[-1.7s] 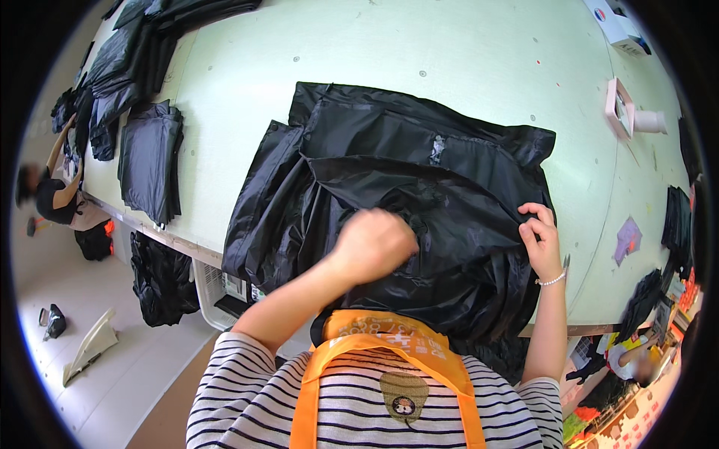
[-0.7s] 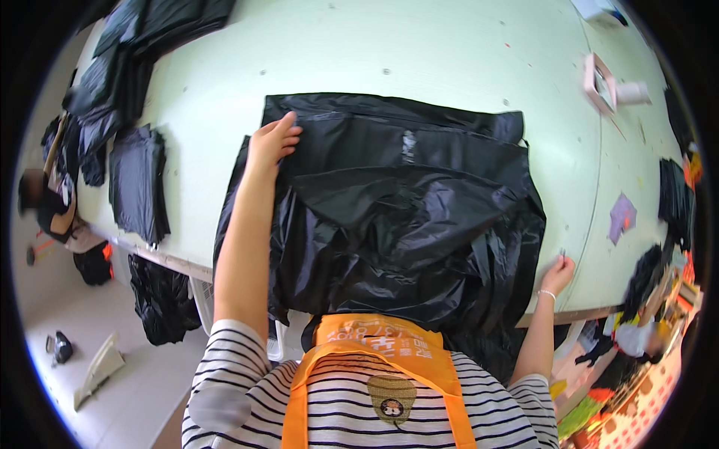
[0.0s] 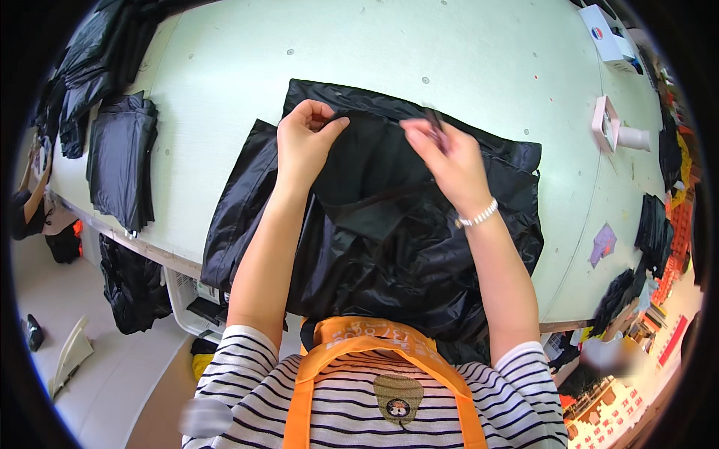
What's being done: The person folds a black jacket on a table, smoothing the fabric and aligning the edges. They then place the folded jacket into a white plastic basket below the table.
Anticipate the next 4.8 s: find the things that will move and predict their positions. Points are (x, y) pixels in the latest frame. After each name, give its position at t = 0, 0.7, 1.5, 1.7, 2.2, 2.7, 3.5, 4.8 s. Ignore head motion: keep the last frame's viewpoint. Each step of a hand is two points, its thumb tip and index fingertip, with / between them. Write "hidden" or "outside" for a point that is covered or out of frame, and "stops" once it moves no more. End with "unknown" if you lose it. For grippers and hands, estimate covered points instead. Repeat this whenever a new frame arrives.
black jacket: (376, 213) (365, 209) (361, 211) (362, 211) (366, 212) (401, 226) (409, 238) (404, 221)
pink thread snips: (436, 128) (408, 91) (393, 131) (377, 131) (377, 128) (556, 250) (550, 267) (550, 267)
left hand: (345, 120)/(332, 118) (359, 131)/(351, 127) (352, 132)/(351, 128) (359, 134)/(358, 130) (357, 135)/(355, 130) (345, 198)/(335, 179) (403, 242)/(414, 224) (405, 221)/(425, 194)
right hand: (411, 137)/(409, 135) (379, 107)/(387, 107) (403, 135)/(393, 141) (383, 140)/(385, 141) (383, 136)/(389, 138) (553, 249)/(558, 249) (423, 266)/(424, 247) (412, 274)/(413, 240)

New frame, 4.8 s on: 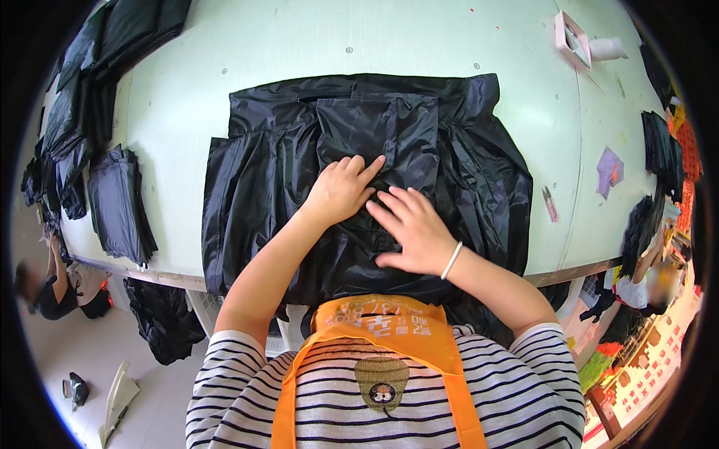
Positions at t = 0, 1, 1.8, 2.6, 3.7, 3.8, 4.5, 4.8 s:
black jacket: (365, 191) (368, 200) (363, 201) (375, 195) (370, 190) (370, 188) (372, 183) (382, 183)
left hand: (370, 191)/(381, 159) (365, 180)/(364, 175) (374, 176)/(378, 161) (372, 154)/(373, 135) (335, 86)/(336, 78) (334, 83)/(335, 77) (395, 114)/(402, 85) (411, 114)/(417, 85)
right hand: (388, 241)/(376, 206) (379, 196)/(385, 185) (387, 154)/(390, 148) (382, 139)/(388, 134) (383, 125)/(379, 113) (382, 124)/(379, 114) (405, 88)/(411, 74) (445, 99)/(452, 81)

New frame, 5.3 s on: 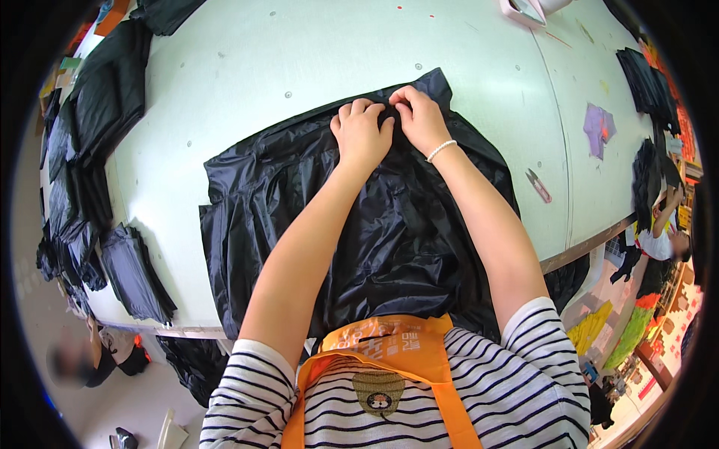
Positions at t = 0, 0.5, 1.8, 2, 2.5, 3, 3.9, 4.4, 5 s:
black jacket: (365, 208) (374, 209) (350, 225) (348, 228) (346, 226) (345, 227) (346, 231) (292, 271) (259, 270)
pink thread snips: (539, 186) (539, 186) (539, 186) (539, 186) (539, 186) (539, 186) (515, 162) (198, 226) (179, 213)
left hand: (391, 121)/(380, 108) (378, 108)/(372, 117) (285, 137)/(282, 144) (290, 150)/(282, 149) (296, 146)/(294, 152) (269, 154)/(264, 158) (227, 202)/(226, 205) (212, 219)/(215, 208) (206, 217)/(207, 211)
right hand: (399, 104)/(397, 99) (393, 114)/(395, 108) (417, 112)/(421, 111) (412, 115)/(409, 95) (326, 145)/(314, 136) (322, 144)/(322, 140) (505, 157)/(510, 147) (207, 220)/(208, 208) (196, 199)/(209, 189)

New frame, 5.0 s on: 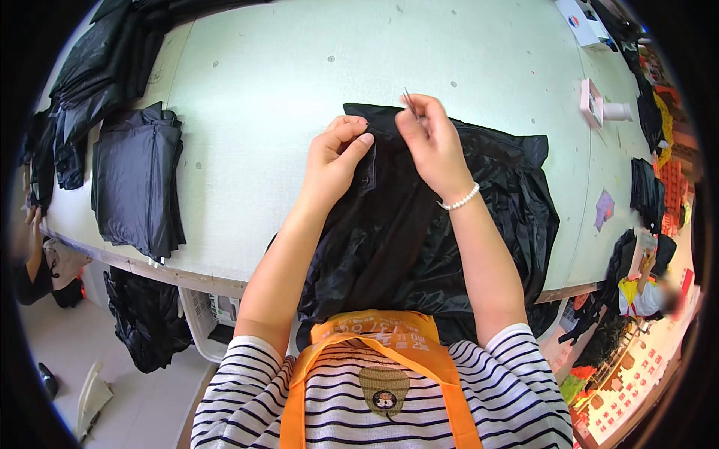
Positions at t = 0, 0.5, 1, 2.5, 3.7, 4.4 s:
black jacket: (416, 219) (412, 220) (412, 223) (425, 213) (554, 244) (394, 367)
pink thread snips: (417, 113) (391, 134) (399, 130) (560, 172) (600, 247) (544, 379)
left hand: (369, 137)/(370, 131) (371, 141)/(376, 132) (377, 145)/(380, 136) (367, 168)/(370, 143) (529, 196)/(520, 165) (399, 363)/(386, 353)
right hand: (400, 112)/(403, 112) (388, 137)/(397, 132) (381, 131)/(389, 127) (540, 164)/(539, 154) (564, 231)/(574, 228) (496, 315)/(517, 297)

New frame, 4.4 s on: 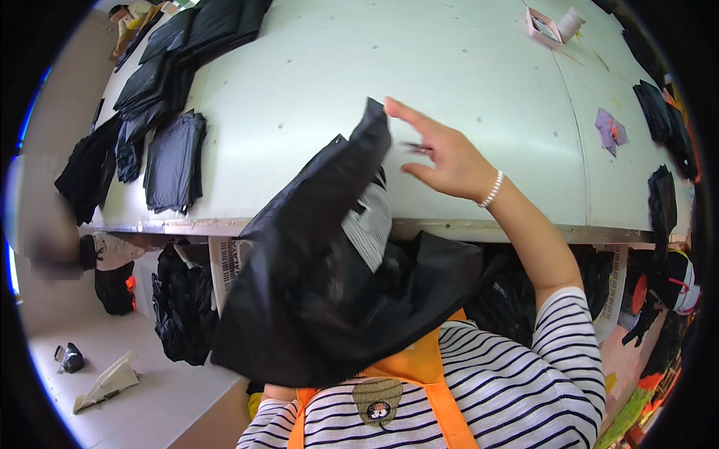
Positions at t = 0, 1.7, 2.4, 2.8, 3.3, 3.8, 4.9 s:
black jacket: (337, 275) (225, 185) (267, 150) (228, 181) (204, 202) (336, 195) (358, 191)
pink thread snips: (418, 148) hidden hidden hidden hidden (394, 284) (378, 351)

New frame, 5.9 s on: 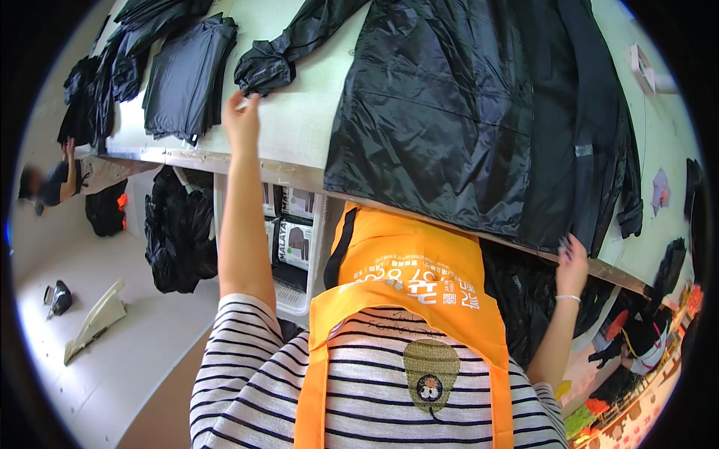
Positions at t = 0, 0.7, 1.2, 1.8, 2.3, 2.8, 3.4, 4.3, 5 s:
black jacket: (483, 112) (470, 94) (478, 101) (479, 103) (476, 104) (475, 107) (477, 102) (495, 82) (511, 86)
pink thread snips: (566, 247) (382, 94) (400, 95) (384, 96) (377, 86) (371, 77) (398, 78) hidden hidden
left hand: (260, 93)/(243, 92) (307, 122)/(307, 112) (343, 88)/(352, 87) (355, 78)/(365, 86) (365, 91)/(368, 88) (357, 65)/(359, 67) (348, 59)/(348, 63) (350, 118)/(368, 55) (402, 56)/(381, 43)
right hand: (566, 250)/(573, 236) (356, 92)/(364, 84) (375, 98)/(375, 97) (374, 88)/(378, 78) (371, 72)/(381, 72) (363, 79)/(376, 80) (365, 91)/(381, 74) (424, 36)/(436, 46) (415, 90)/(437, 68)

